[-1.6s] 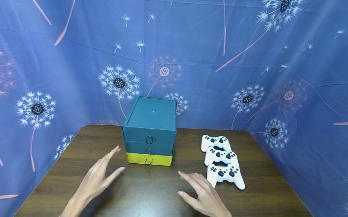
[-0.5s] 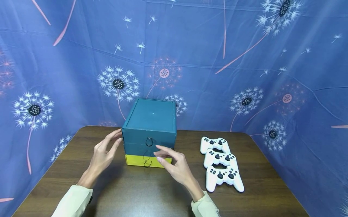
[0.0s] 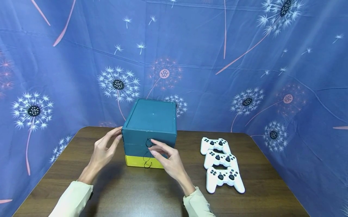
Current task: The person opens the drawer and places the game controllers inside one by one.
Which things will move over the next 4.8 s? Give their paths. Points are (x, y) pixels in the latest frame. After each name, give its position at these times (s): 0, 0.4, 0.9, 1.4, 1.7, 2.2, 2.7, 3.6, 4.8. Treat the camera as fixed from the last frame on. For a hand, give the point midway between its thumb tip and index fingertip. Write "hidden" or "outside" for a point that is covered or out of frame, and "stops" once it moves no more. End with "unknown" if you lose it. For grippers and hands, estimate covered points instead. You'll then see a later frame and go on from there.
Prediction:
teal plastic drawer: (149, 139) (149, 139) (149, 138) (149, 140) (148, 141) (148, 145) (147, 148) (145, 154) (144, 162)
right hand: (154, 148) (149, 146) (148, 146) (148, 149) (147, 151) (146, 154) (146, 157) (145, 165) (144, 176)

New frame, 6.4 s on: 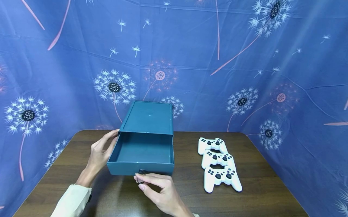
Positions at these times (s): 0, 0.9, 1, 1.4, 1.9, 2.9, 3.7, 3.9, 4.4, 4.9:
right hand: (140, 184) (153, 190) (156, 191) (166, 192) (172, 188) (193, 171) (202, 164) (205, 162) (212, 158) (215, 157)

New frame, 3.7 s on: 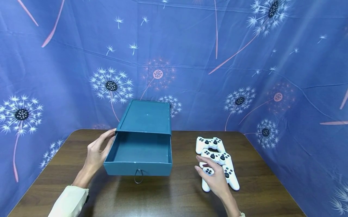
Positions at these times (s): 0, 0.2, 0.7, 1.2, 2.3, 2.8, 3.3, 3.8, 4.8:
right hand: (200, 163) (203, 161) (210, 158) (213, 156) (219, 153) (221, 150) (224, 149) (227, 148) (227, 146)

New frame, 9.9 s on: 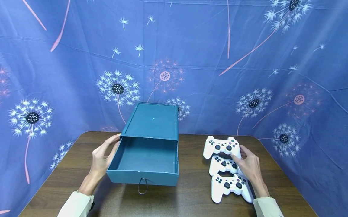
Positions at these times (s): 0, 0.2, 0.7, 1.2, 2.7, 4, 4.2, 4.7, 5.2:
white game controller: (222, 146) (221, 146) (219, 147) (217, 147) (200, 143) (174, 150) (172, 150) stops
right hand: (241, 151) (240, 151) (239, 153) (237, 154) (222, 149) (197, 153) (195, 154) stops

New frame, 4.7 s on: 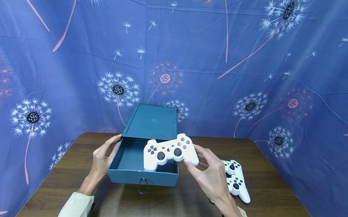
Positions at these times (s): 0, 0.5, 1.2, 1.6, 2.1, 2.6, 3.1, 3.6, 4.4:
white game controller: (169, 150) (170, 151) (171, 152) (173, 153) (171, 151) (162, 151) (162, 151) (154, 154) (149, 159)
right hand: (192, 156) (193, 156) (194, 160) (195, 161) (193, 159) (183, 159) (180, 158) (174, 159) (172, 160)

